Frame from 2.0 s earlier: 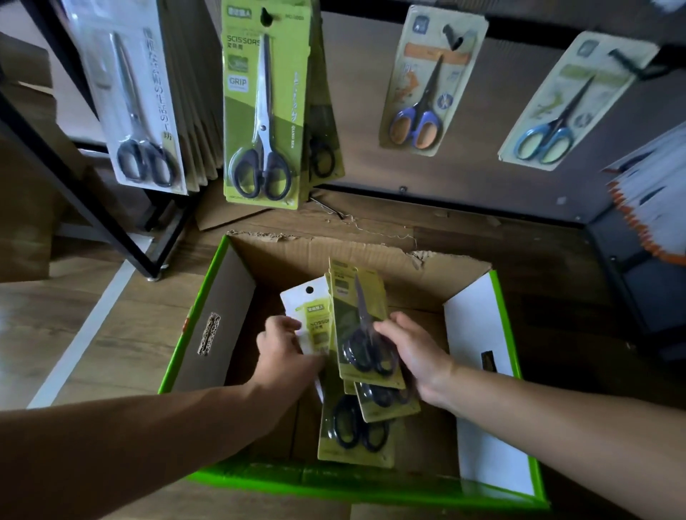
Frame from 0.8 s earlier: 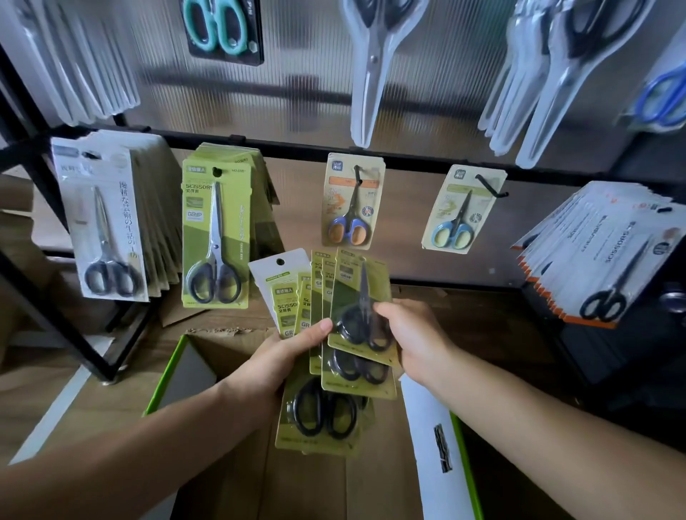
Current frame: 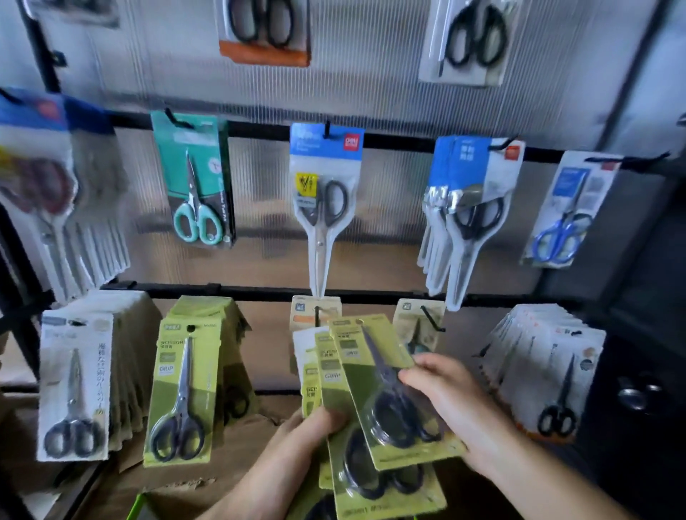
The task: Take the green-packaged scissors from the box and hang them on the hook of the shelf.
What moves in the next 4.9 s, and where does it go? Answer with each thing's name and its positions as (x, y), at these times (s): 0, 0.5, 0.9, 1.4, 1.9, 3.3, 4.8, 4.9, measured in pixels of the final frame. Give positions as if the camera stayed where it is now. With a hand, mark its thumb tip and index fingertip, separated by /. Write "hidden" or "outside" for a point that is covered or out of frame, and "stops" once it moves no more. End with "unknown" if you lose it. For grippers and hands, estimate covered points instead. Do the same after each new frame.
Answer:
green-packaged scissors: (392, 390) (458, 256) (502, 119) outside outside outside outside outside
green-packaged scissors: (364, 450) (461, 325) (496, 160) outside outside outside outside outside
green-packaged scissors: (337, 486) (410, 390) hidden hidden hidden outside outside outside
green-packaged scissors: (305, 367) (363, 237) (385, 112) outside outside outside hidden hidden
left hand: (335, 421)/(329, 423) (424, 294)/(425, 282) (484, 174)/(460, 166) (573, 84)/(569, 34) outside outside outside outside
right hand: (399, 372)/(401, 383) (439, 244)/(444, 225) (478, 139)/(482, 111) outside outside outside outside outside

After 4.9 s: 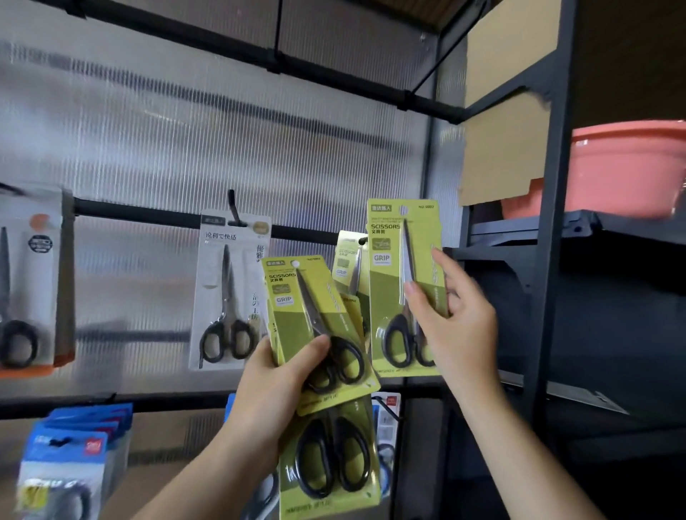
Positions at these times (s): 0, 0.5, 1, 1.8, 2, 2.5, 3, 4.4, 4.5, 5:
green-packaged scissors: (408, 287) (380, 301) (355, 295) (347, 287) (347, 287) (347, 287) (347, 287) hidden hidden hidden
green-packaged scissors: (317, 331) (310, 353) (292, 381) (293, 400) (320, 368) (372, 301) (402, 302) (336, 286) stops
green-packaged scissors: (326, 429) (316, 441) (300, 465) (296, 476) (296, 463) (308, 416) (325, 405) (310, 384) (329, 370) (365, 317)
green-packaged scissors: hidden hidden hidden hidden hidden hidden hidden (291, 287) (285, 446) (310, 357)
green-packaged scissors: hidden hidden hidden (239, 371) (257, 341) (276, 287) (295, 280) (261, 277) (259, 279) (262, 263)
left hand: (332, 339)/(321, 331) (323, 359)/(314, 348) (309, 379)/(303, 367) (297, 400)/(301, 395) (302, 405)/(299, 391) (321, 367)/(304, 342) (338, 365)/(322, 340) (282, 312)/(290, 315) (279, 311)/(292, 310) (294, 314)/(290, 302)
right hand: (407, 287)/(433, 248) (381, 291)/(399, 261) (356, 312)/(376, 280) (321, 365)/(331, 356) (346, 350)/(353, 333) (394, 289)/(416, 251) (412, 290)/(444, 256) (306, 352)/(321, 304) (326, 335)/(343, 300) (381, 285)/(395, 253)

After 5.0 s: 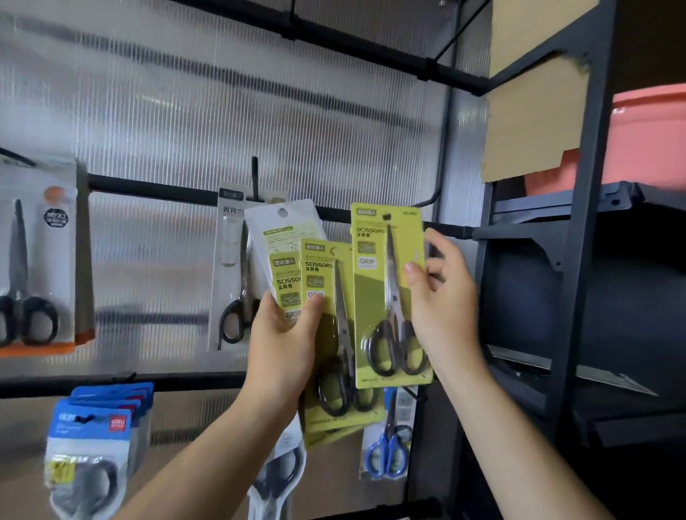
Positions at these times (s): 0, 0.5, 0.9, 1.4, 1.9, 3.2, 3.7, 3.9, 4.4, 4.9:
green-packaged scissors: (391, 295) (437, 276) (396, 277) (380, 268) hidden hidden hidden hidden hidden hidden
green-packaged scissors: (338, 335) (356, 329) (342, 339) (343, 331) (403, 287) (383, 263) (383, 263) (383, 263) hidden hidden
green-packaged scissors: (286, 289) (314, 275) (308, 291) (305, 288) (352, 331) (339, 331) (439, 269) (445, 265) (404, 272) (384, 232)
green-packaged scissors: (285, 238) (305, 229) (299, 243) (296, 236) (321, 228) (309, 221) (344, 270) (341, 278) (341, 292) (360, 303)
left hand: (319, 291)/(315, 279) (335, 284)/(330, 276) (324, 298)/(319, 299) (329, 288)/(321, 283) (327, 281)/(325, 302) (321, 268)/(313, 289) (344, 266)/(352, 268) (335, 275)/(344, 273) (335, 282)/(328, 297) (349, 303)/(366, 311)
right hand: (408, 262)/(423, 229) (453, 251)/(461, 213) (409, 253)/(413, 224) (387, 274)/(388, 265) (420, 256)/(431, 233) (384, 263)/(380, 253) (439, 234)/(440, 224) (449, 220)/(458, 207) (407, 235)/(410, 244) (400, 248)/(385, 245)

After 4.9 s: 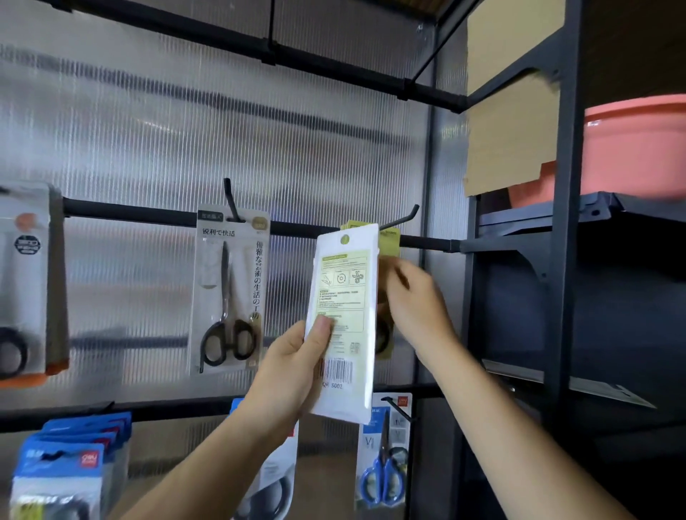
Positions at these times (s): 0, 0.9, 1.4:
green-packaged scissors: (342, 322) (414, 283) (378, 293)
left hand: (330, 322)/(349, 330) (381, 291)/(385, 271) (346, 302)/(354, 259)
right hand: (383, 263)/(367, 261) (435, 229)/(457, 194) (390, 254)/(399, 220)

